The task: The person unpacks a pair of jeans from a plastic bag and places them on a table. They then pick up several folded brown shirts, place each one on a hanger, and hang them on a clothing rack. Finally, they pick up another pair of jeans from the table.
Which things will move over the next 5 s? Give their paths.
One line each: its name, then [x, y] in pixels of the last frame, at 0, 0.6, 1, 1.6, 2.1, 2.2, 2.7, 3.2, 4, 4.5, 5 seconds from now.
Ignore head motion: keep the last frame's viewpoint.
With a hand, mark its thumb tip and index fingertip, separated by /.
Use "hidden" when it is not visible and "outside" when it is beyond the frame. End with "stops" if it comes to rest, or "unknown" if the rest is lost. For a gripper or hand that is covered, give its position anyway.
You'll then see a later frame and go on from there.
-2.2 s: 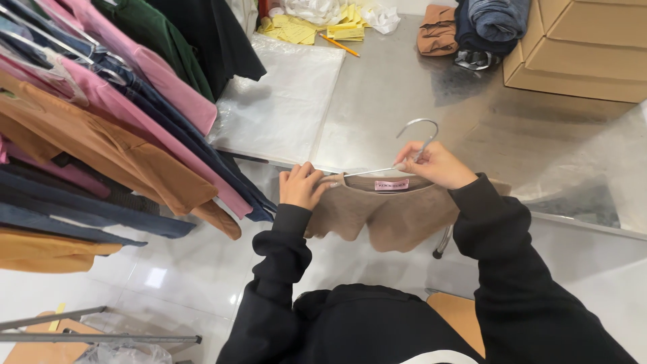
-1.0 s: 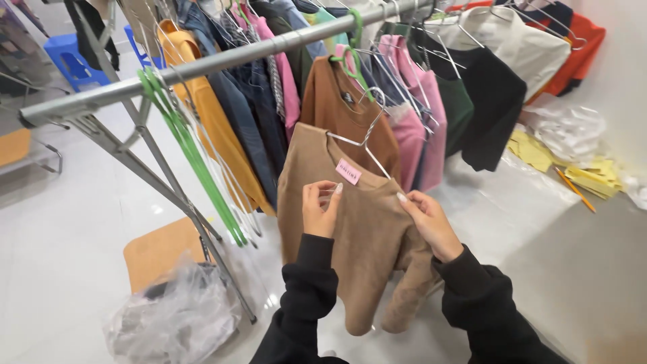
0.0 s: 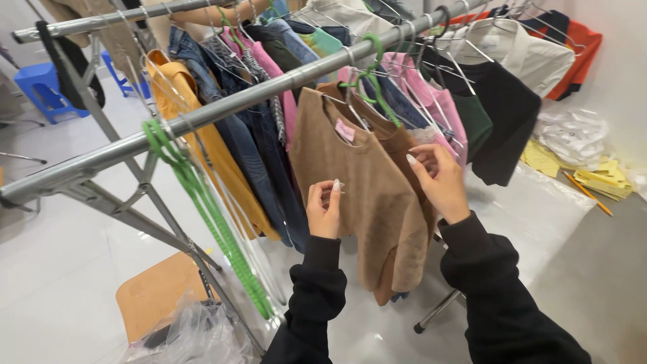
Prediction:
left hand: [338, 184]/[339, 185] [501, 220]/[500, 220] [642, 266]/[625, 265] outside outside outside outside/[646, 239] outside outside outside/[636, 353] outside/[522, 340]
right hand: [411, 160]/[414, 153] outside outside outside outside outside outside outside outside outside outside/[587, 363]

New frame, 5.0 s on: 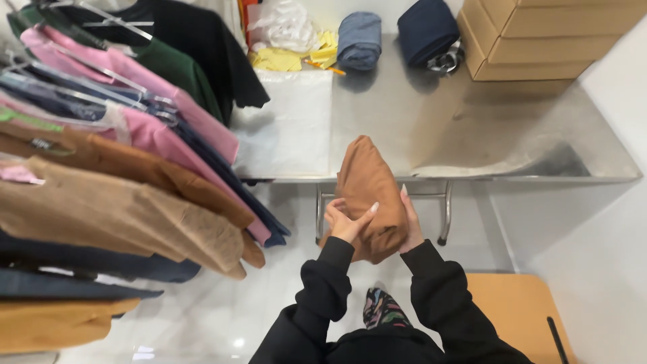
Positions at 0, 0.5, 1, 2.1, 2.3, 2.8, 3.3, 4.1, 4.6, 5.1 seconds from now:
rust-brown shirt: [369, 197] [315, 249] [283, 261] [311, 298] [309, 300] [281, 306] [279, 303] outside outside [203, 354]
left hand: [378, 208]/[344, 202] [309, 224]/[303, 224] [280, 241]/[296, 232] [321, 252]/[324, 246] [315, 257]/[318, 250] [291, 277]/[285, 262] [216, 293]/[205, 296] outside outside [127, 341]/[153, 330]
right hand: [398, 183]/[371, 187] [338, 227]/[331, 219] [294, 265]/[297, 229] [321, 266]/[310, 253] [325, 274]/[317, 264] [306, 279]/[302, 282] [325, 219]/[311, 216] outside outside [165, 305]/[146, 311]

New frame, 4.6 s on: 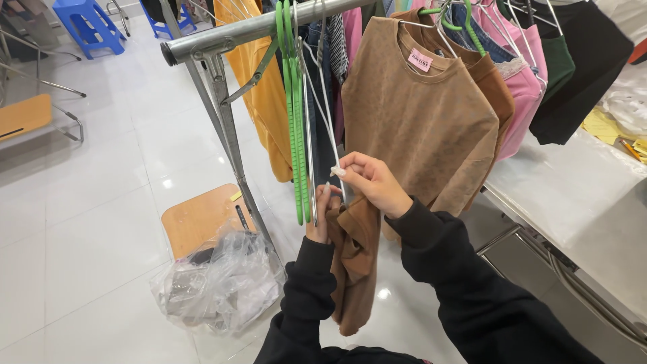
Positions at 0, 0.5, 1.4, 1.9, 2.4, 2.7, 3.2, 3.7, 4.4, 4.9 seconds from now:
rust-brown shirt: [354, 253] [401, 247] [482, 335] [463, 305] [463, 302] [462, 306] [483, 307] [483, 310] [450, 283] [448, 269]
silver wire hanger: [326, 116] [382, 110] [550, 303] outside [568, 311] [524, 298] [530, 287] [523, 282] [495, 253] [473, 228]
left hand: [326, 187]/[339, 192] [368, 193]/[380, 203] [482, 266]/[472, 272] [425, 249]/[413, 256] [428, 235]/[419, 241] [420, 215]/[417, 227] [434, 237]/[432, 230] [466, 252]/[466, 246] [414, 223]/[409, 221] [393, 208]/[390, 209]
right hand: [338, 169]/[334, 168] [435, 196]/[422, 187] [644, 308]/[589, 300] outside/[643, 331] [605, 297]/[569, 312] [531, 299]/[526, 321] [553, 299]/[549, 319] [519, 274]/[521, 292] [579, 322]/[570, 304] [548, 301]/[556, 287]

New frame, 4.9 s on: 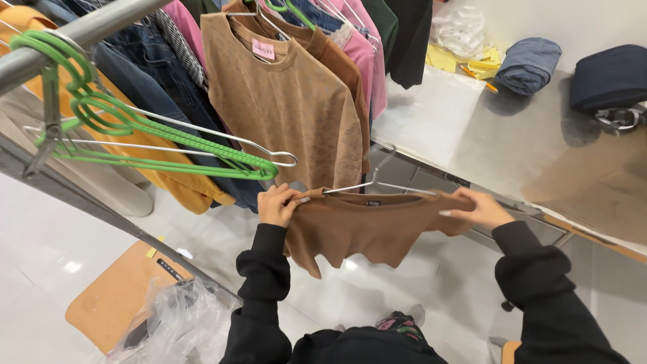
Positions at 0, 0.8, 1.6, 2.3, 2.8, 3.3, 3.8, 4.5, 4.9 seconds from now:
rust-brown shirt: [369, 227] [312, 175] [274, 112] [320, 139] stops
silver wire hanger: [374, 184] [296, 96] [249, 27] hidden hidden hidden hidden hidden hidden
blue denim jeans: [528, 66] [528, 66] [528, 66] [528, 66] [528, 66] [528, 66] [526, 64] [544, 73] [580, 104]
left hand: [303, 196]/[300, 198] [334, 136]/[311, 116] [329, 123]/[321, 113] [517, 119]/[512, 118] [549, 106]/[544, 107] [519, 86]/[494, 99] [529, 62]/[498, 95] [541, 94]/[512, 83] [562, 135]/[543, 119]
right hand: [448, 216]/[450, 202] [345, 140]/[356, 145] [332, 89]/[336, 73] [574, 145]/[567, 143] outside [645, 120]/[640, 122] [605, 121]/[599, 125] [604, 120]/[596, 123] [601, 112]/[570, 131]

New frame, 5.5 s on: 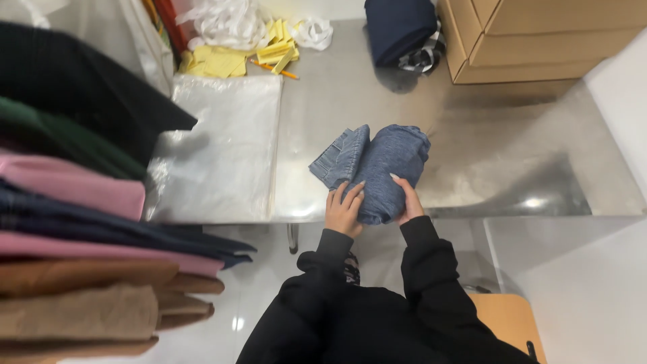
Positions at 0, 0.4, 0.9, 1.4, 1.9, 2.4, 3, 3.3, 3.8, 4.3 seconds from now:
blue denim jeans: [382, 170] [397, 194] [373, 261] [354, 336] [367, 339] [353, 354] outside [358, 361] [366, 350] [339, 360]
left hand: [357, 215]/[365, 194] [369, 224]/[352, 202] [361, 273]/[349, 251] [339, 339]/[340, 302] [351, 341]/[357, 315] [325, 360]/[342, 330] outside/[327, 348] outside/[344, 354] [330, 346]/[335, 333] outside/[324, 333]
right hand: [391, 167]/[390, 176] [422, 197]/[416, 194] [404, 264]/[391, 257] [375, 363]/[389, 323] outside/[358, 351] outside/[370, 330] outside/[366, 347] outside/[376, 346] outside/[359, 328] [366, 363]/[342, 338]

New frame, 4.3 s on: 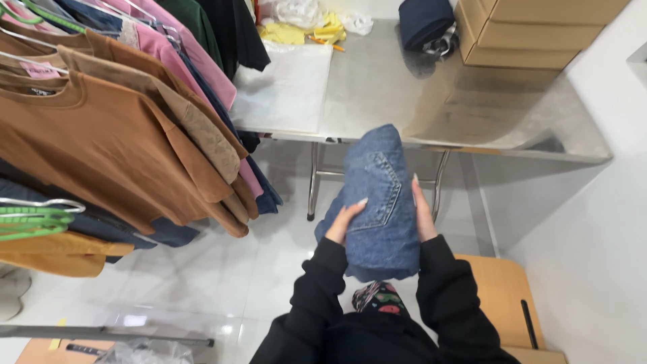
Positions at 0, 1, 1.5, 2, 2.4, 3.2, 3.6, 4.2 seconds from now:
blue denim jeans: [379, 204] [367, 210] [367, 222] [341, 230] [358, 221] [343, 200] [339, 234] [333, 259]
left hand: [366, 199]/[366, 195] [361, 196]/[353, 203] [342, 203]/[350, 207] [346, 197]/[344, 197] [326, 201]/[304, 179] [367, 194]/[337, 190] [365, 211]/[355, 211] [225, 251]/[219, 260]
right hand: [408, 173]/[387, 177] [390, 196]/[367, 194] [383, 196]/[371, 190] [350, 225]/[358, 193] [401, 180]/[400, 191] [363, 226]/[372, 203] [372, 221]/[375, 211] [409, 187]/[411, 186]

